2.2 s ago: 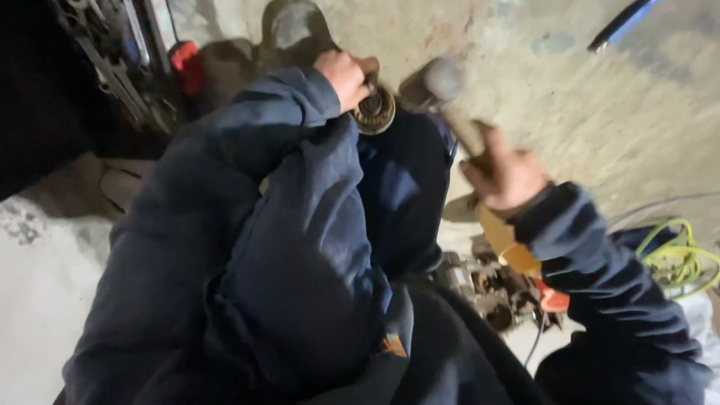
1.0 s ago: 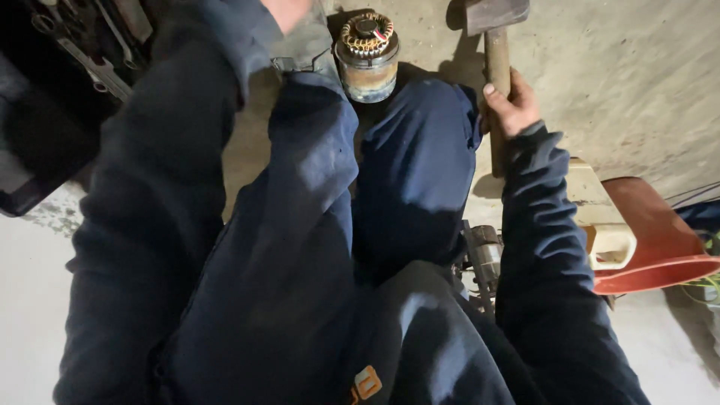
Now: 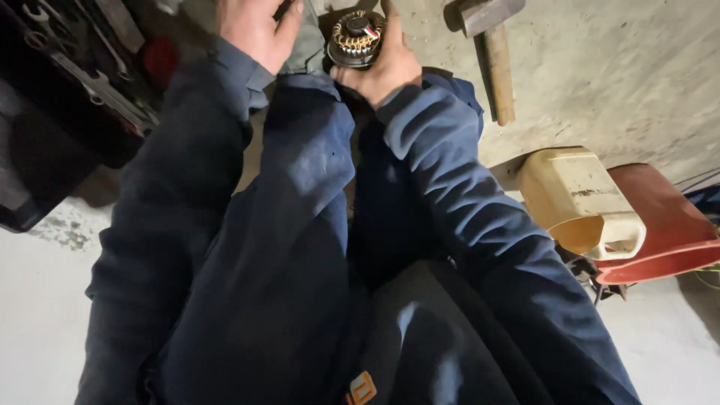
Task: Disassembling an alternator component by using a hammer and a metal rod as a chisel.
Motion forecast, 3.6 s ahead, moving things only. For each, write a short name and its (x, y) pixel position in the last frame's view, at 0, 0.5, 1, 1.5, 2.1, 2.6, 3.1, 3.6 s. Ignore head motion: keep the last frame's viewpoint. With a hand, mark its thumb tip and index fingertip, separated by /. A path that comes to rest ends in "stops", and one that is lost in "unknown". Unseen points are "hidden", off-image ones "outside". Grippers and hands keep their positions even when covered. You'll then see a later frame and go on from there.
cylindrical metal alternator part with copper windings: (357, 43) (383, 75) (394, 71) (310, 69) (314, 66) (328, 63) stops
left hand: (295, 6)/outside (344, 83)/(357, 3) (375, 131)/(341, 7) (310, 112)/(270, 25) (312, 100)/(278, 34) (308, 90)/(279, 48) (312, 97)/(286, 61) (312, 96)/(289, 61)
right hand: (335, 73)/outside (429, 64)/(357, 35) (424, 14)/(366, 5) (362, 37)/(317, 43) (355, 32)/(340, 36) (366, 17)/(334, 27) (367, 28)/(347, 35) (361, 33)/(352, 28)

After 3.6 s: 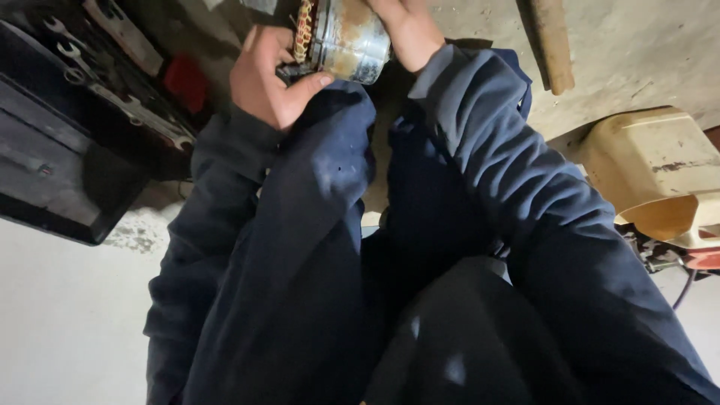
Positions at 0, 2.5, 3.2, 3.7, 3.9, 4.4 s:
cylindrical metal alternator part with copper windings: (344, 38) hidden outside outside outside outside
flat metal rod (chisel): hidden outside (420, 25) outside outside outside
left hand: (326, 78)/(296, 45) outside (380, 67)/(414, 13) unknown

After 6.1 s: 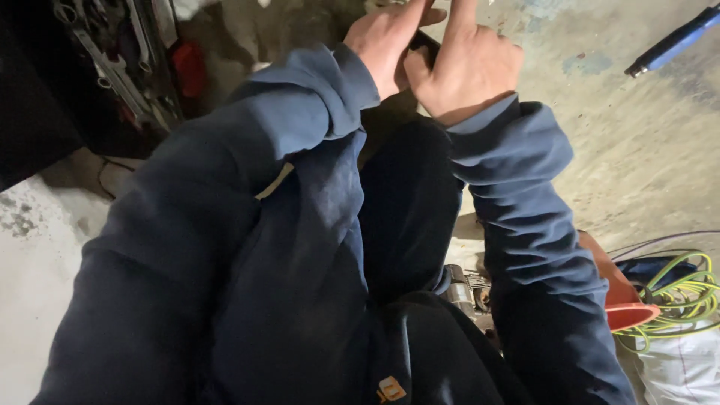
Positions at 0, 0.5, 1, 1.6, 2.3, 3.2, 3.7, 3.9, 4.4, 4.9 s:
wooden-handled sledge hammer: (587, 132) (587, 132) (488, 89) (504, 104) outside (475, 178) (499, 139) (486, 136) stops
cylindrical metal alternator part with copper windings: hidden (374, 19) (374, 19) (374, 19) (374, 19) (374, 19) (422, 57) (439, 55) (432, 75) (415, 105)
flat metal rod (chisel): (423, 43) (441, 44) (433, 47) (419, 37) (430, 33) outside hidden hidden hidden hidden
left hand: (420, 55)/outside (446, 59)/(461, 20) (454, 29)/(464, 16) (433, 23)/(442, 8) (449, 9)/outside outside (404, 68)/(425, 20) (418, 76)/(446, 19) (412, 103)/(449, 35) (391, 135)/(423, 68)
right hand: (429, 53)/outside (430, 59)/outside (467, 102)/(500, 91) (474, 142)/(504, 121) (565, 167)/(605, 168) (466, 186)/(462, 181) (481, 160)/(477, 148) (473, 149)/(468, 144) (475, 144)/(468, 139) (478, 139)/(469, 136)

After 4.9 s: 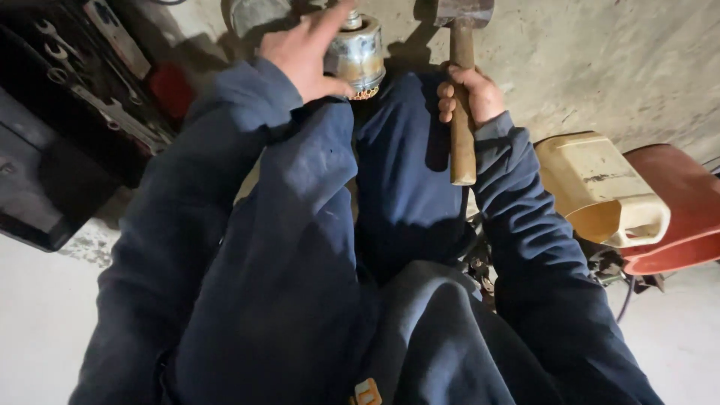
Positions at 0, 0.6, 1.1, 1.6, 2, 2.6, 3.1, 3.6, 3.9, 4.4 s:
wooden-handled sledge hammer: (462, 58) (468, 80) (466, 72) (438, 121) (682, 299) (443, 108) (480, 151) (468, 114) (451, 110) (444, 111)
cylindrical metal alternator part with copper windings: (356, 56) (342, 47) stops
flat metal rod (chisel): hidden (395, 46) (387, 87) (384, 76) (381, 67) (377, 70) (383, 68) (345, 14) (345, 31) (349, 40)
left hand: (346, 97)/(348, 12) (418, 61)/(417, 47) (404, 88)/(411, 79) (387, 85)/(396, 72) (384, 80)/(398, 65) (390, 81)/(399, 64) (383, 74)/(397, 58) (375, 30)/(378, 19) (371, 39)/(374, 26) (373, 46)/(377, 38)
right hand: (455, 69)/(446, 69) (464, 75)/(455, 76) (461, 64)/(453, 63) (442, 151)/(459, 126) (514, 212)/(510, 170) (441, 145)/(460, 111) (447, 155)/(466, 131) (445, 157)/(451, 142) (433, 157)/(438, 147) (427, 157)/(432, 141)

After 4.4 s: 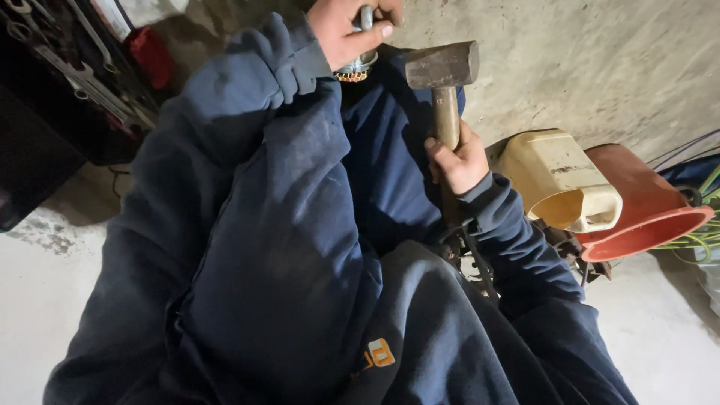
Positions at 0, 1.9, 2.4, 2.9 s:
wooden-handled sledge hammer: (446, 99) (458, 132) (458, 148) (464, 151)
right hand: (429, 142)/(432, 128) (459, 148)/(434, 157) (457, 157)/(440, 164) (461, 151)/(446, 157)

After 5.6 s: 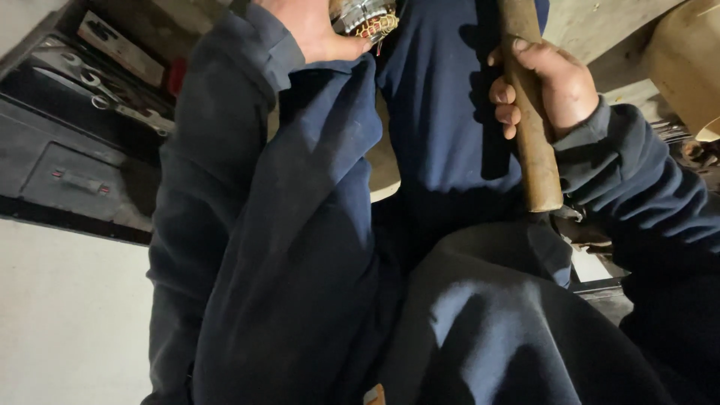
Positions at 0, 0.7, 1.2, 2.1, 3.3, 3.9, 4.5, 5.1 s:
wooden-handled sledge hammer: (524, 62) (526, 66) (524, 51) (507, 27) hidden outside outside outside
cylindrical metal alternator part with copper windings: (362, 13) hidden hidden (259, 20) outside (273, 28) (272, 18) (269, 45)

